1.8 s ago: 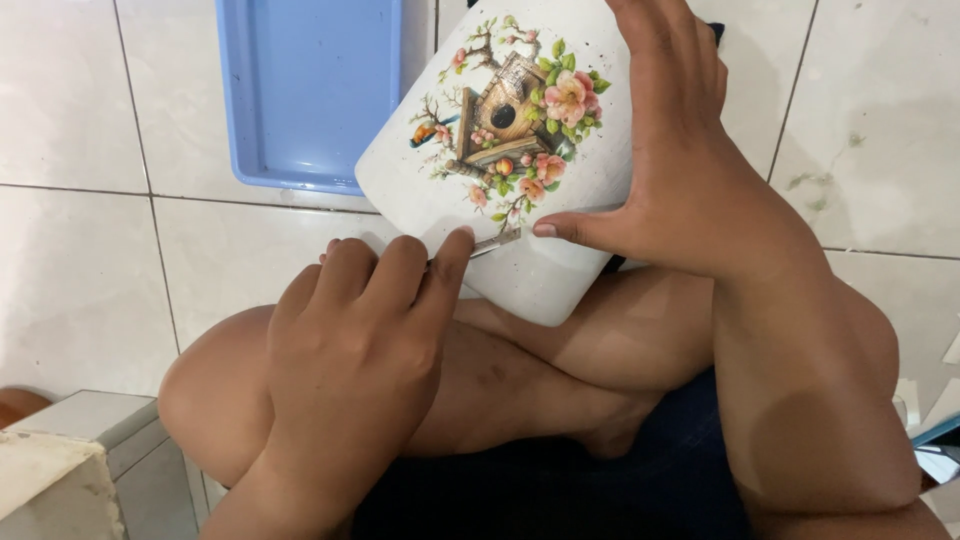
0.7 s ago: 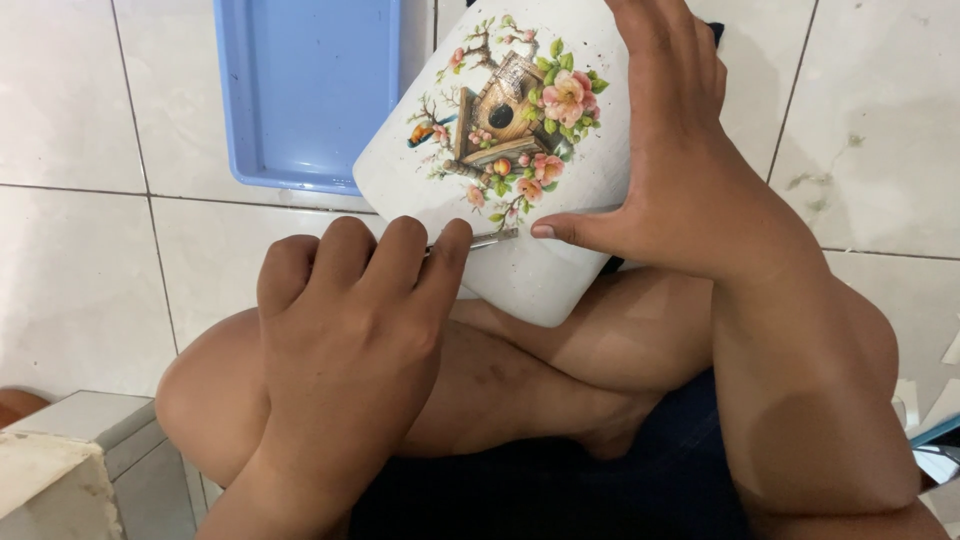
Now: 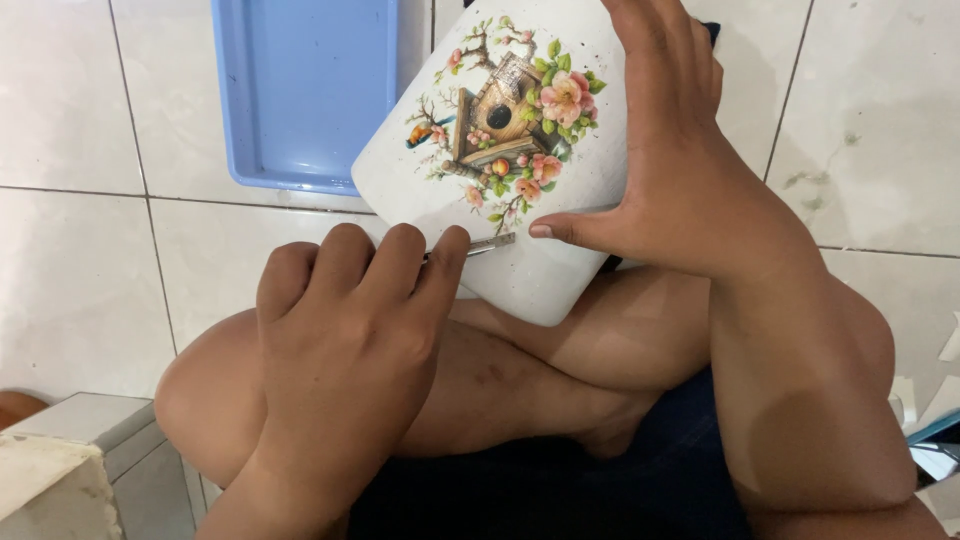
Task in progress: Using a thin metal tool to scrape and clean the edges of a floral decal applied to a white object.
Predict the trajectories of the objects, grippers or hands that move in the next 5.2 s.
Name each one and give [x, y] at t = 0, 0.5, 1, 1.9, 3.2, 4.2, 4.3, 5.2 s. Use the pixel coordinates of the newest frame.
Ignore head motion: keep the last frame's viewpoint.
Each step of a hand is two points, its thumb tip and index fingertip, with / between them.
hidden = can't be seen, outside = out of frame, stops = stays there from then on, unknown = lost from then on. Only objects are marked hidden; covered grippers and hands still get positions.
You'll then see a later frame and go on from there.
white pot with birdhouse decal: [509, 150] [511, 149] [511, 151] [509, 153] [513, 151] [551, 136] [558, 137] [535, 166]
thin metal blade tool: [474, 247] [463, 245] [497, 257] [491, 257] [451, 242] [333, 171] [343, 174] [361, 112]
left hand: [405, 254]/[449, 234] [412, 275]/[439, 240] [438, 311]/[459, 301] [429, 305]/[449, 283] [443, 279]/[420, 301] [407, 187]/[366, 215] [417, 194]/[374, 220] [410, 116]/[373, 151]
right hand: [528, 230]/outside [529, 229]/outside [530, 233]/outside [533, 231]/outside [532, 195]/outside outside outside [599, 92]/outside

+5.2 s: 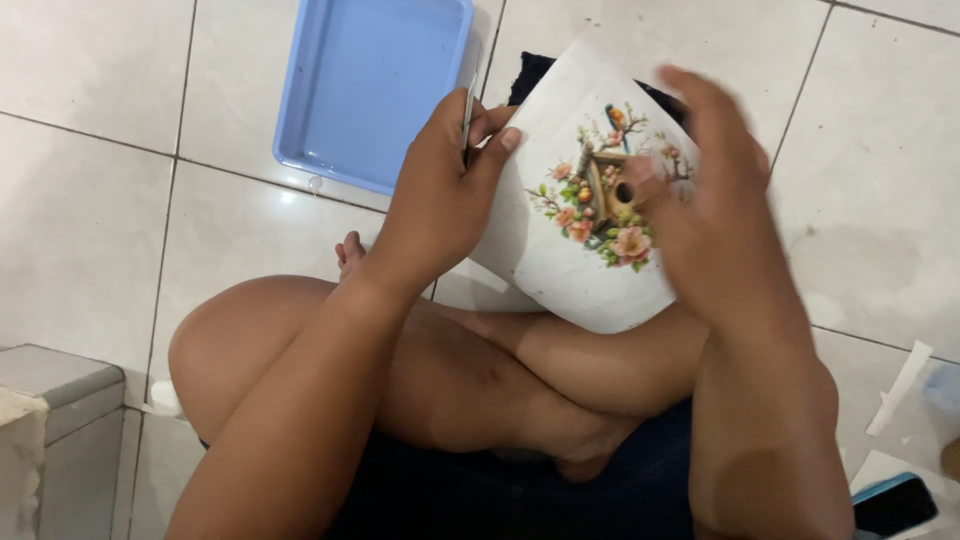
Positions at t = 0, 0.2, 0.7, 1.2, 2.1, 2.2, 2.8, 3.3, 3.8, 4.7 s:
white pot with birdhouse decal: [600, 192] [599, 179] [580, 161] stops
thin metal blade tool: [468, 120] [459, 109] [533, 207] [541, 215] [542, 214] [540, 214] [536, 224] [552, 226] stops
left hand: [507, 132]/[469, 153] [498, 124]/[469, 144] [482, 251]/[496, 245] [495, 249]/[504, 254] [482, 246]/[498, 251] [485, 248]/[497, 253] [485, 265]/[495, 266] [551, 259]/[535, 251] [549, 264]/[533, 256] [541, 267]/[528, 273]
right hand: [662, 145]/[673, 73] [592, 162]/[622, 75] [589, 171]/[629, 77] [583, 178]/[624, 82] [584, 181]/[626, 82] [584, 180]/[626, 82] [580, 179]/[625, 80] stops

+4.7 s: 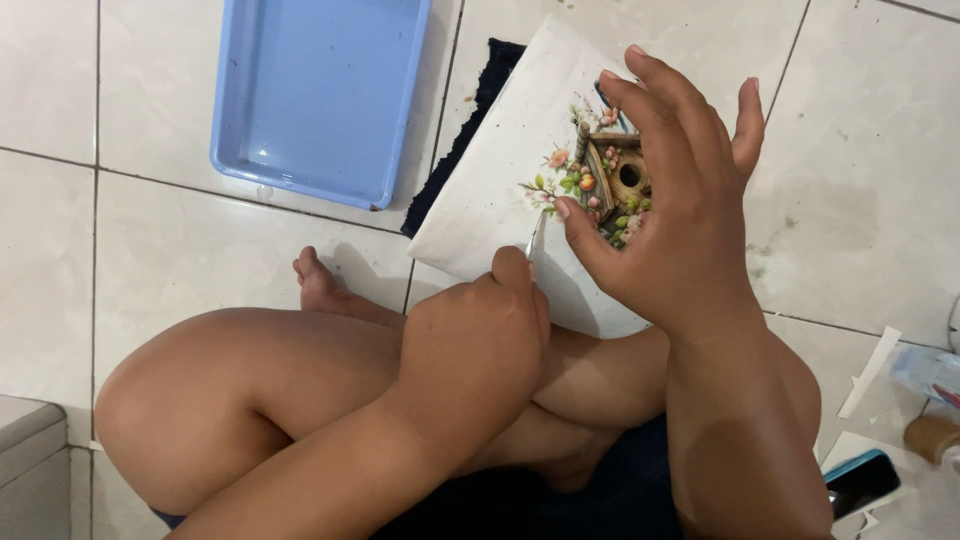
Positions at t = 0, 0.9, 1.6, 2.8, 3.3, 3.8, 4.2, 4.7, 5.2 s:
white pot with birdhouse decal: [555, 180] [555, 180] [558, 178] [594, 249] [591, 292] [582, 268] [582, 246] [575, 227] [585, 212]
thin metal blade tool: [533, 243] [530, 248] [518, 243] [480, 198] [464, 208] [445, 192] [456, 204] [504, 248] [525, 289]
left hand: [522, 287]/[507, 295] [509, 289]/[502, 299] [507, 288]/[487, 293] [491, 233]/[451, 248] [445, 257]/[450, 246] [425, 220]/[436, 203] [435, 240]/[433, 214] [463, 286]/[464, 278] [456, 333]/[469, 327]
right hand: [559, 199]/[603, 89] [557, 203]/[601, 91] [558, 198]/[605, 86] [776, 133]/[800, 24] [662, 186]/[673, 78] [658, 163]/[649, 80] [642, 154]/[640, 77] [605, 179]/[617, 97] [597, 170]/[615, 92]

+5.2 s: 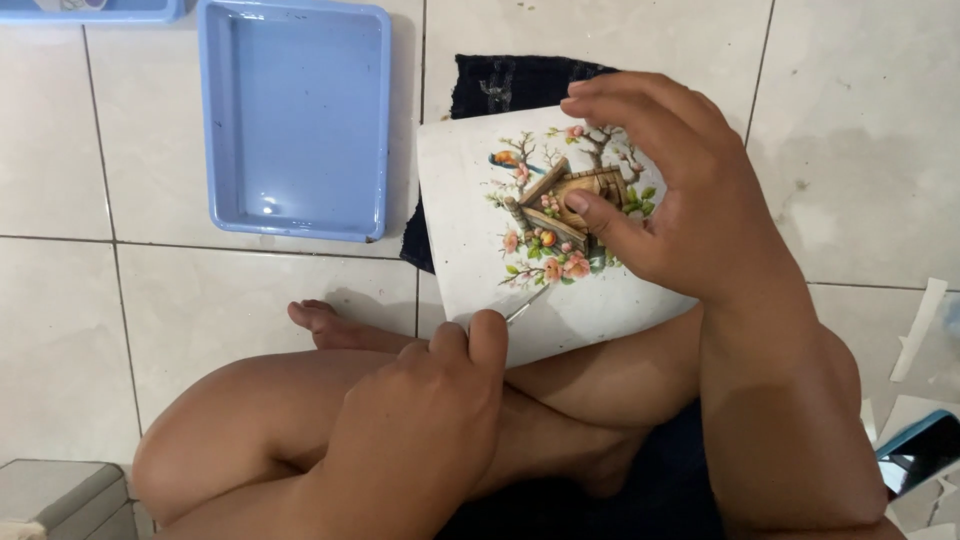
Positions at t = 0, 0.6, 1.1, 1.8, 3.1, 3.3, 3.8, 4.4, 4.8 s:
left hand: [454, 367]/[466, 360] [456, 369]/[465, 357] [455, 367]/[464, 361] [454, 369]/[463, 359] [432, 370]/[445, 365] [435, 376]/[449, 360] [440, 376]/[453, 364] [445, 382]/[458, 368] [446, 374]/[457, 357]
right hand: [564, 188]/[567, 107] [603, 155]/[596, 90] [602, 161]/[597, 92] [598, 164]/[596, 95] stops

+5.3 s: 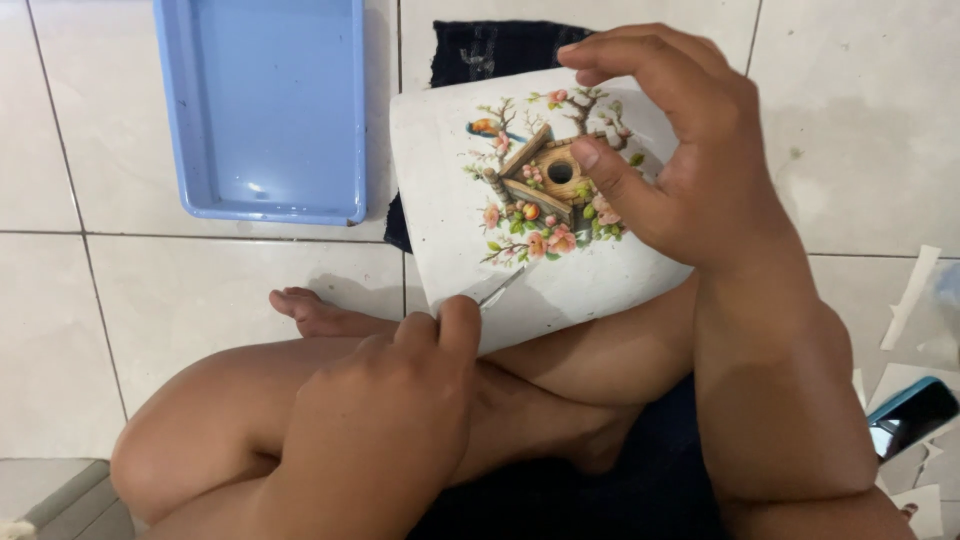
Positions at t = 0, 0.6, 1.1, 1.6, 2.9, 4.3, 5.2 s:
white pot with birdhouse decal: [534, 207] [537, 238] [529, 230] [544, 224] [474, 171] stops
thin metal blade tool: [494, 294] [423, 193] [415, 175] [407, 175] [446, 253] [453, 259] [456, 263]
left hand: [416, 362]/[433, 350] [434, 242]/[396, 253] [438, 222]/[401, 243] [449, 247]/[411, 216] [369, 309]/[396, 267] [369, 305]/[389, 293] [371, 303]/[390, 301]
right hand: [572, 137]/[566, 62] [621, 90]/[605, 35] [660, 81]/[652, 15] [700, 168]/[682, 111] [513, 206]/[561, 19] [504, 235]/[562, 25] [503, 234]/[562, 22]

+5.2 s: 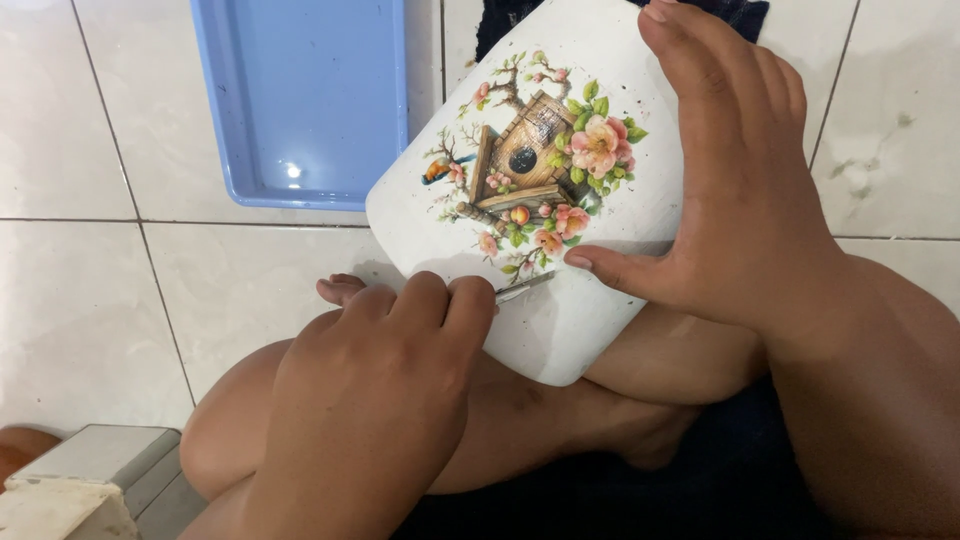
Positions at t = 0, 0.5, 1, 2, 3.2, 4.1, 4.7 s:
thin metal blade tool: [513, 289] [507, 286] [535, 300] [532, 303] [537, 290] stops
left hand: [425, 332]/[445, 332] [421, 343]/[441, 333] [526, 348]/[496, 370] [524, 346]/[490, 380] [525, 337]/[492, 364] [486, 370]/[495, 373] [471, 367]/[480, 369]
right hand: [565, 258]/[649, 24] [564, 254]/[644, 32] [579, 244]/[639, 33] [568, 241]/[639, 33] stops

